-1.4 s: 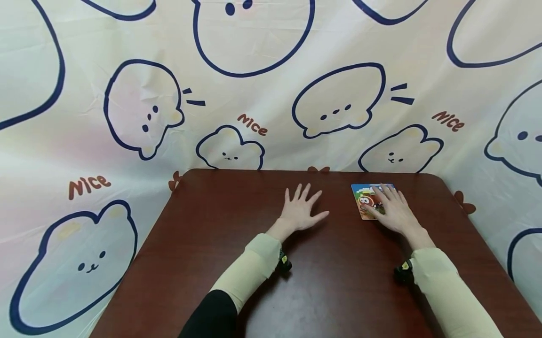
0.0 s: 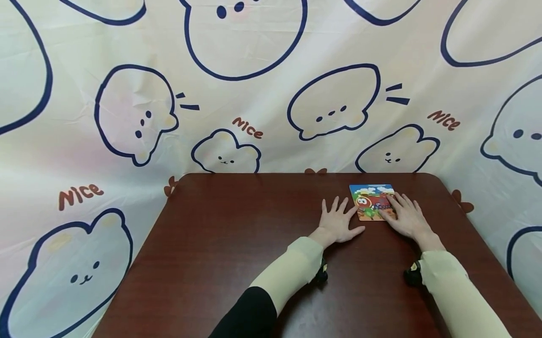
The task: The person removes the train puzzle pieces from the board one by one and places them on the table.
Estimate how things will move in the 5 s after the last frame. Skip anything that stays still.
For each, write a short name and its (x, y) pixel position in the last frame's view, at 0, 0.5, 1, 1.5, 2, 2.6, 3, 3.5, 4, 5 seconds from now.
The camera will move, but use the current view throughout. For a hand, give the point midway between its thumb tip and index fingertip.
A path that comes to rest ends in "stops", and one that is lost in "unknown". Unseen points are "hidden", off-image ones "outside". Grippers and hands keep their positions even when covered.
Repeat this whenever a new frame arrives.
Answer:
train puzzle board: (375, 202) (367, 205) (360, 207) (347, 210) (331, 209) (313, 212) (300, 211) (289, 212) stops
white and reddish-brown corner puzzle piece: (386, 192) (379, 195) (372, 198) (359, 200) (343, 200) (325, 202) (312, 201) (301, 201) (297, 200) (296, 201)
blue, white and green edge puzzle piece: (373, 192) (366, 193) (359, 197) (346, 199) (331, 199) (313, 201) (299, 200) (288, 201) (284, 200) (284, 200)
blue and yellow corner puzzle piece: (359, 192) (353, 194) (346, 197) (333, 198) (318, 199) (299, 201) (286, 200) (276, 202) (270, 201) (272, 200)
red and green puzzle piece: (388, 203) (380, 205) (373, 209) (359, 211) (343, 210) (325, 213) (312, 212) (301, 213) stops
left hand: (357, 216) (353, 216) (344, 219) (329, 221) (313, 219) (294, 219) (282, 219) (271, 219) (266, 219) (279, 212)
right hand: (378, 203) (370, 206) (363, 210) (349, 212) (334, 213) (316, 216) (302, 216) (291, 216) (294, 211) (288, 206)

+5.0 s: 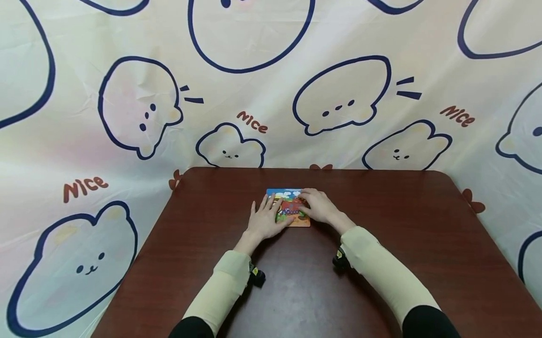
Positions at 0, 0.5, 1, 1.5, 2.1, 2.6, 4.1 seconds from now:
white and reddish-brown corner puzzle piece: (300, 196) (300, 196) (300, 197) (301, 196) (300, 196) (301, 196) (334, 198)
right hand: (292, 202) (292, 200) (292, 199) (292, 198) (293, 196) (295, 195) (329, 197)

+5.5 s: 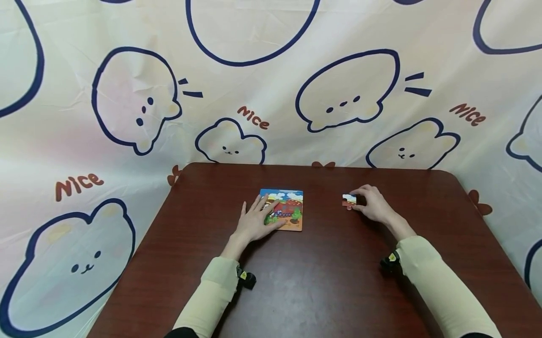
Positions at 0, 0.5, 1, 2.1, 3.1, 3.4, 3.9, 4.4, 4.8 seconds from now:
blue, white and green edge puzzle piece: (282, 197) (282, 197) (282, 197) (280, 196) (280, 195) (281, 193) (298, 193) (314, 194) (322, 196)
right hand: (346, 200) (347, 199) (317, 190) (277, 196) (276, 195) (277, 193) (298, 193) (313, 194) (321, 196)

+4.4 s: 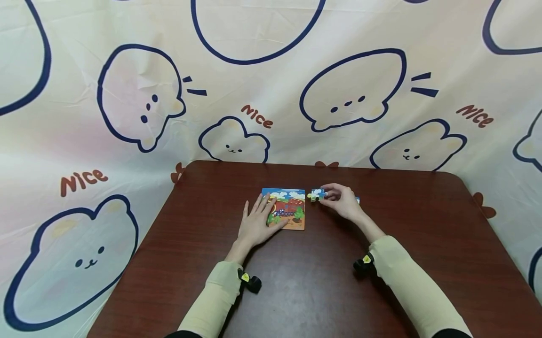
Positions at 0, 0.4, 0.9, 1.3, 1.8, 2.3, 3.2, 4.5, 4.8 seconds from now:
blue, white and green edge puzzle piece: (317, 194) (325, 196) (330, 198) stops
right hand: (315, 194) (323, 196) (329, 198) (331, 199) (332, 199) (326, 188) (281, 193) (271, 197) (271, 197)

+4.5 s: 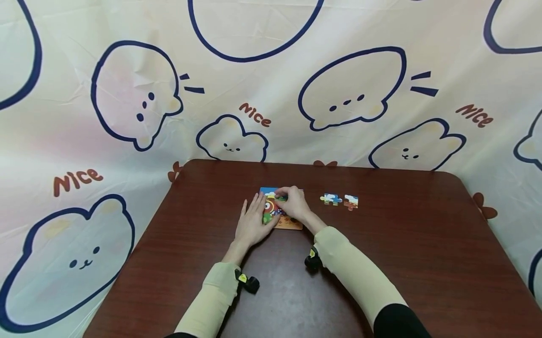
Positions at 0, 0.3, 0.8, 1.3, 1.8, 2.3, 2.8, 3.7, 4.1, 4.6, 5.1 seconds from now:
blue and yellow corner puzzle piece: (269, 194) (269, 194) (269, 194) (269, 194) (270, 193) (272, 193) (290, 190) (313, 195) stops
right hand: (269, 197) (269, 197) (267, 195) (267, 194) (266, 194) (271, 191) (287, 188) (309, 192) stops

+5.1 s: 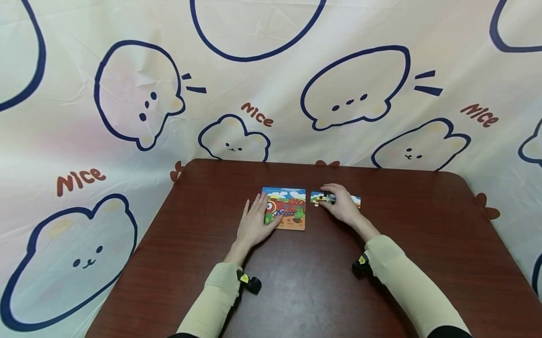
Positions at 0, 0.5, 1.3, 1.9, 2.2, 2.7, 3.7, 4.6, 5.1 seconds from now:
red and green puzzle piece: (297, 209) (297, 209) (297, 209) (296, 208) (296, 208) (296, 207) (294, 208) (316, 212) (334, 214)
right hand: (314, 195) (295, 206) (289, 209) (289, 207) (287, 209) (287, 207) (289, 206) (314, 211) (332, 213)

